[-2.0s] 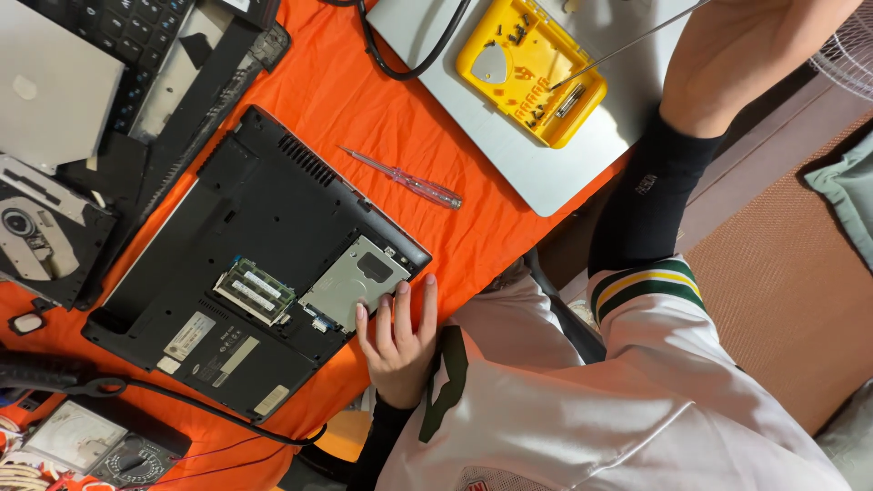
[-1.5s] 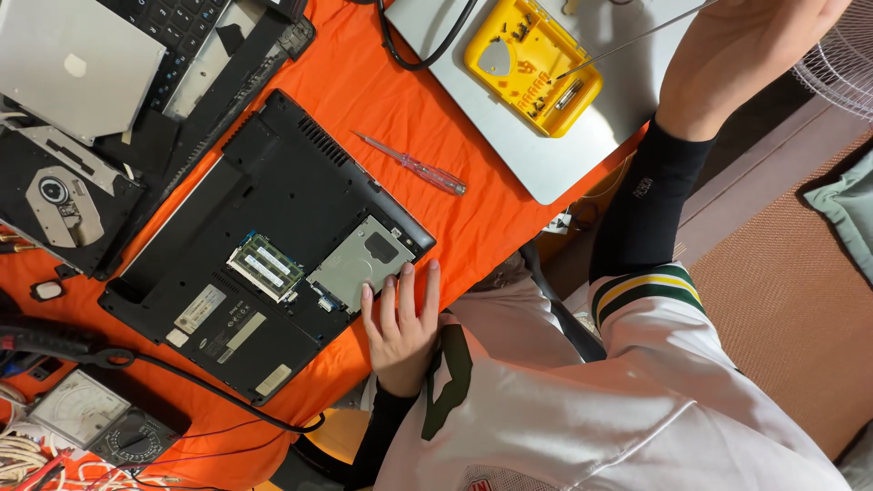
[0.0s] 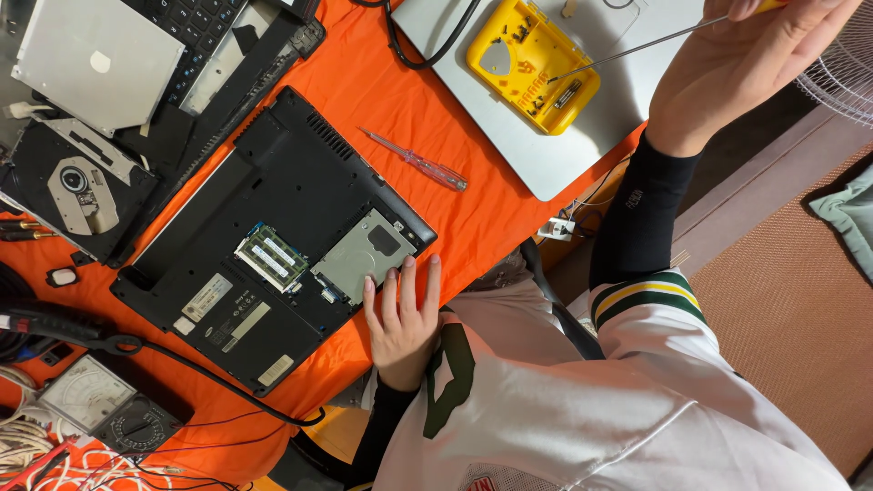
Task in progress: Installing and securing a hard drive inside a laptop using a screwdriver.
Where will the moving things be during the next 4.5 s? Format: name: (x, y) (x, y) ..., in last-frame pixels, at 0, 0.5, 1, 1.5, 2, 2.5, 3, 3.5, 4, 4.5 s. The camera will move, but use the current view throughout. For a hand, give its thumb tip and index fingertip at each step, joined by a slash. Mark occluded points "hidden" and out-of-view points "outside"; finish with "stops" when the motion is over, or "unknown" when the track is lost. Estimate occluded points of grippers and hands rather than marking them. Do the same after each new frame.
long screwdriver with red and yellow handle: (689, 30) (688, 24) (692, 24) (705, 27) (708, 29) (718, 29) (727, 30) (734, 11) (562, 11) (329, 122)
small black screw: hidden hidden hidden hidden hidden (548, 75) (551, 74) (556, 59) (469, 68) (293, 230)
left hand: (411, 279)/(430, 254) (412, 279)/(430, 254) (412, 278)/(431, 253) (412, 277)/(430, 252) (412, 277)/(430, 251) (411, 277)/(430, 250) (412, 276)/(432, 250) (417, 270)/(432, 242) (430, 266)/(423, 239) (437, 272)/(383, 255)
right hand: (805, 9)/outside (786, 8)/outside (796, 10)/outside (803, 15)/outside (797, 21)/outside (803, 29)/outside (809, 33)/outside (837, 15)/outside outside (370, 56)/(328, 27)

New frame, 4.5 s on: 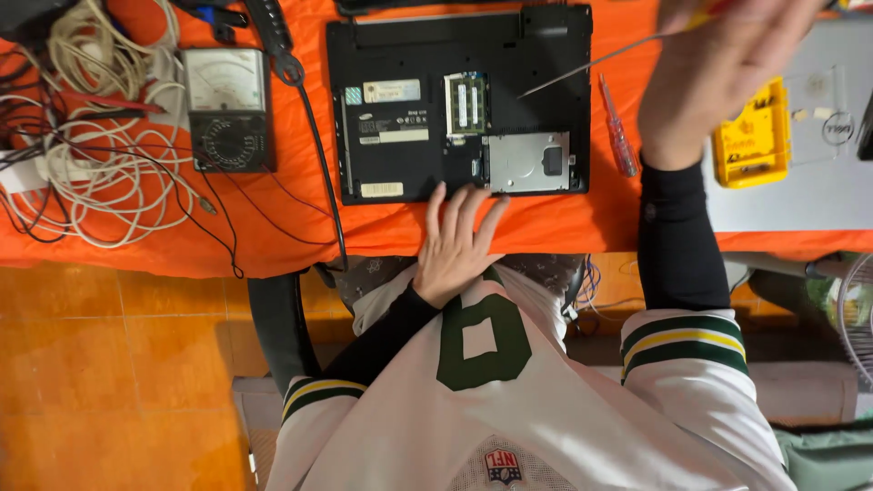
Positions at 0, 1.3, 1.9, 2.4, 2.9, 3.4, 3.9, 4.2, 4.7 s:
long screwdriver with red and yellow handle: (662, 35) (555, 66) (546, 67) (543, 77) (522, 92) (507, 107) (504, 108) (510, 97) (502, 108)
small black screw: (521, 97) (484, 134) (478, 136) (479, 137) (475, 140) (476, 147) stops
right hand: (767, 5)/outside (582, 44)/(570, 29) (567, 49)/(555, 35) (559, 69)/(557, 47) (517, 104)/(536, 50) (492, 112)/(506, 73) (489, 116)/(502, 77) (498, 100)/(509, 56) (486, 113)/(504, 71)

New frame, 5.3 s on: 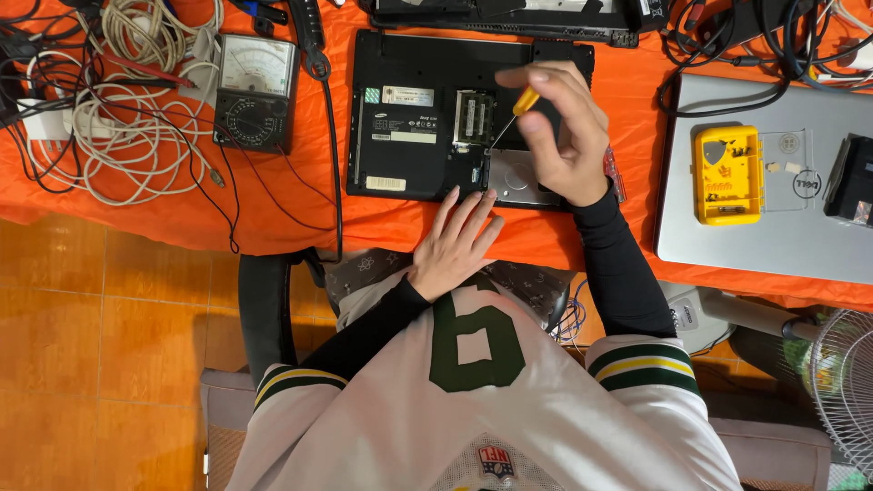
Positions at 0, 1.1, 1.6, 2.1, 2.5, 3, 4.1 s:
left hand: (493, 261)/(495, 217) (491, 255)/(495, 214) (493, 239)/(500, 214) (492, 241)/(499, 217) (491, 243)/(498, 219) (493, 246)/(497, 220) (492, 255)/(498, 223)

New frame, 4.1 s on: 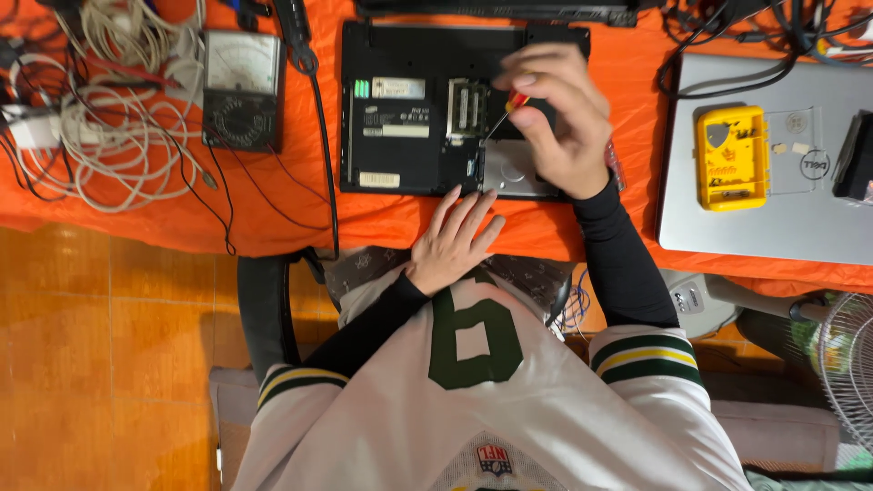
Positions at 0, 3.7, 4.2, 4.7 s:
long screwdriver with red and yellow handle: (511, 106) hidden hidden (686, 231)
small black screw: (483, 142) (518, 125) stops
left hand: (491, 246)/(496, 214) (460, 215)/(435, 213) (459, 218)/(436, 220) (467, 217)/(444, 215)

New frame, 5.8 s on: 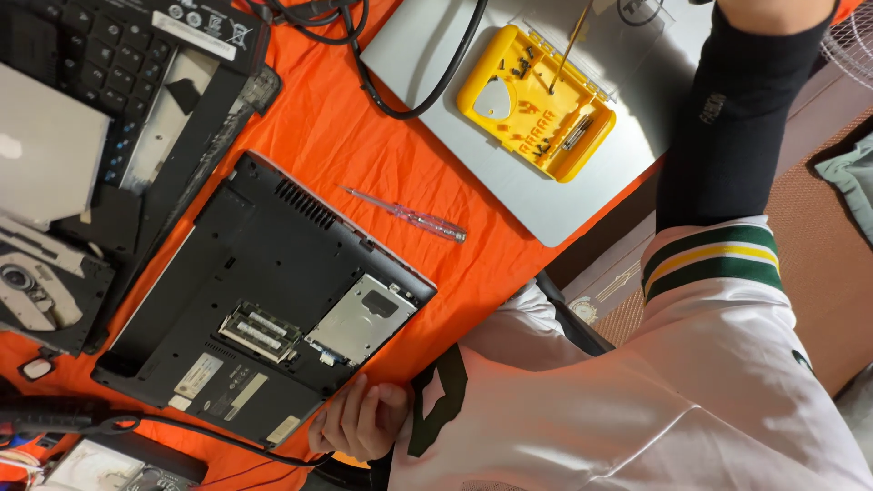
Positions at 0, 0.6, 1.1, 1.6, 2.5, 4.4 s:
long screwdriver with red and yellow handle: (573, 38) (603, 3) outside outside outside (492, 18)
small black screw: (551, 91) (540, 62) (528, 28) (520, 49) (525, 45) (399, 108)
left hand: (378, 386)/(367, 387) (389, 371)/(380, 367) (394, 357)/(388, 354) (394, 356)/(389, 353) (395, 350)/(389, 347) (438, 302)/(402, 301)

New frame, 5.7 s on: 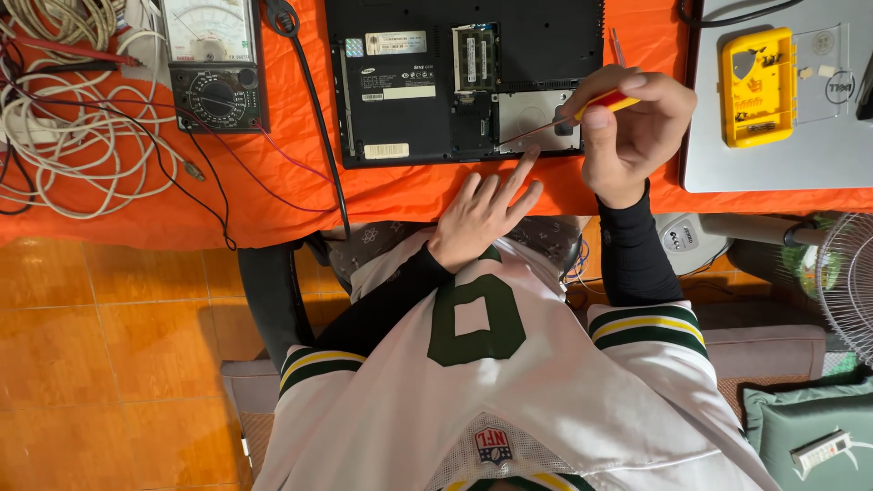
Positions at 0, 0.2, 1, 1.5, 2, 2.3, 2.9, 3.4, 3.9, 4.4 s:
long screwdriver with red and yellow handle: (578, 117) (572, 118) (542, 136) (547, 153) (551, 149) (551, 149) (551, 149) (555, 146) (562, 148) (561, 152)
small black screw: (496, 147) (496, 146) (504, 155) (504, 165) (506, 171) (506, 171) (510, 164) stops
left hand: (503, 197)/(526, 178) (505, 198)/(527, 178) (522, 231)/(533, 183) (511, 204)/(528, 181) (511, 201)/(533, 176) (511, 201)/(533, 175) (513, 196)/(535, 173) (516, 195)/(542, 169) (515, 195)/(542, 168) (512, 197)/(527, 178)
right hand: (590, 110)/(630, 79) (578, 119)/(615, 91) (533, 146)/(555, 117) (536, 161)/(563, 137) (541, 154)/(562, 132) (542, 158)/(565, 137) (539, 152)/(566, 137) (545, 146)/(570, 134) (542, 153)/(566, 143) (536, 161)/(559, 151)

